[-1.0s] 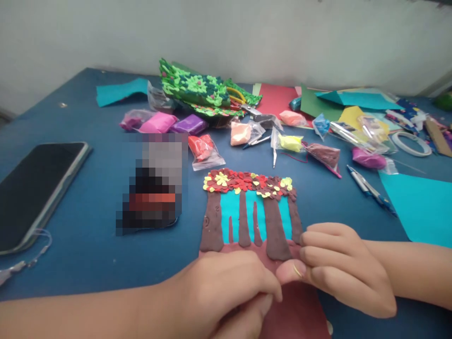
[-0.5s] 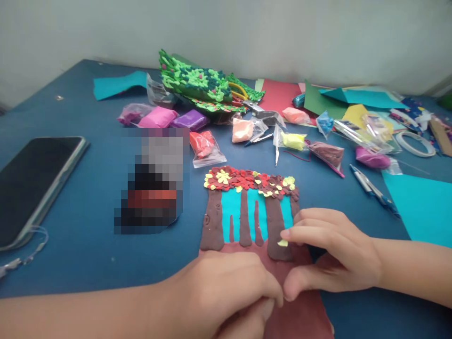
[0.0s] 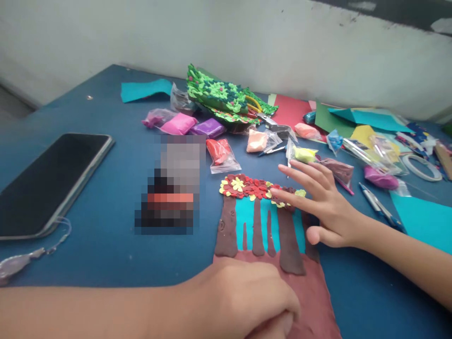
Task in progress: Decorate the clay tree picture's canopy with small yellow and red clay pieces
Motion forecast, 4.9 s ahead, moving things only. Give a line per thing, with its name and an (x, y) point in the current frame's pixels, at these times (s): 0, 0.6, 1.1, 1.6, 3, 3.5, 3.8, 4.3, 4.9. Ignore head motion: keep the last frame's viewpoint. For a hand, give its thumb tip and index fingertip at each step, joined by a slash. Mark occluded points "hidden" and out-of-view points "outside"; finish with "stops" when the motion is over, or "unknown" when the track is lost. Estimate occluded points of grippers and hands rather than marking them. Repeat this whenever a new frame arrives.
yellow clay lump: hidden hidden hidden (276, 268) (280, 284) (280, 285) stops
small yellow clay petal: hidden hidden hidden hidden hidden (302, 245) (299, 245) (297, 245) (298, 219)
left hand: (271, 310)/(284, 338) (267, 305)/(281, 333) (263, 305)/(279, 332) (273, 278)/(294, 261) (282, 293)/(290, 310) (283, 294)/(288, 308) (282, 294)/(288, 307) (280, 295)/(285, 311) (279, 296)/(285, 314)
right hand: (309, 242)/(271, 194) (295, 239)/(267, 192) (292, 234)/(273, 191) (305, 275)/(294, 262) (299, 242)/(301, 250) (296, 261)/(304, 251) (296, 248)/(297, 247) (296, 245)/(298, 249) (299, 240)/(295, 245)

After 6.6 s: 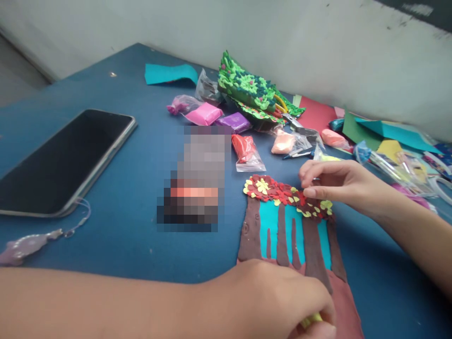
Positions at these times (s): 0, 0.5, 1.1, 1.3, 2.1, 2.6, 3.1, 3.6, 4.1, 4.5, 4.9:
left hand: (308, 323)/(313, 332) (306, 324)/(314, 333) (312, 324)/(316, 335) (308, 324)/(314, 333) (310, 322)/(316, 335) (308, 325)/outside (307, 322)/outside (303, 331)/(314, 337) (300, 322)/(307, 332) (311, 323)/outside (317, 321)/outside
right hand: (302, 193)/(303, 191) (302, 196)/(305, 188) (304, 203)/(315, 205) (303, 204)/(314, 207) (311, 192)/(321, 202) (307, 205)/(323, 206) (306, 225)/(323, 205) (364, 222)/(307, 188) (321, 196)/(311, 192) (341, 187)/(336, 203) (324, 187)/(337, 196)

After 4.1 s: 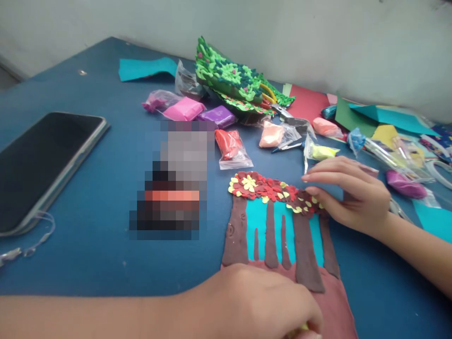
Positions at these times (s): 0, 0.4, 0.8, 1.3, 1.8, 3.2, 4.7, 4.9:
yellow clay lump: (302, 329) (297, 327) (299, 329) (299, 329) (297, 326) hidden (260, 264) (261, 263)
small yellow clay petal: hidden hidden hidden (333, 187) (332, 192) (332, 262) hidden hidden
left hand: (288, 329)/outside (296, 334)/outside (301, 334)/outside (298, 334)/outside (286, 324)/outside (288, 268)/(294, 292) (298, 270)/(300, 286) (297, 269)/(299, 286)
right hand: (309, 191)/(298, 187) (329, 180)/(326, 197) (312, 181)/(325, 190) (313, 186)/(344, 197) (312, 193)/(341, 197) (312, 259)/(337, 255) (319, 292)/(306, 293) (320, 302)/(303, 288)

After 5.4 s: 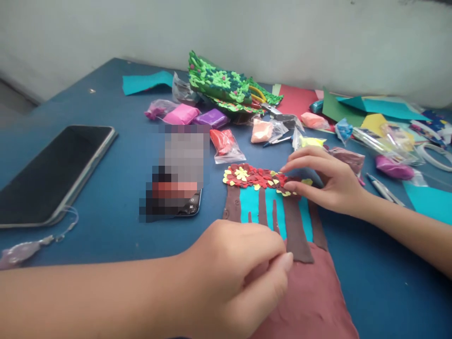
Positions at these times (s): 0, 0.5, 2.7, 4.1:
left hand: (278, 258)/(257, 285) (272, 256)/(253, 290) (291, 307)/(274, 338) (277, 311)/(257, 331)
right hand: (285, 185)/(282, 174) (286, 191)/(275, 182) (310, 311)/(308, 307) (321, 292)/(346, 329)

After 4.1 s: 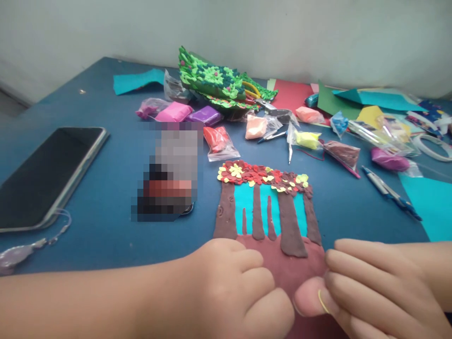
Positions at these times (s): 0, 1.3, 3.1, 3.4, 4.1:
small yellow clay petal: (323, 301) (305, 294) (284, 190) (281, 188) (282, 187)
left hand: (268, 305)/(249, 324) (298, 304)/(301, 290) (260, 251)/(263, 260) (260, 251)/(259, 265) (260, 251)/(258, 267)
right hand: (312, 285)/(337, 320) (289, 303)/(291, 251) (296, 190)/(291, 192) (291, 192)/(286, 194) (290, 198)/(284, 192)

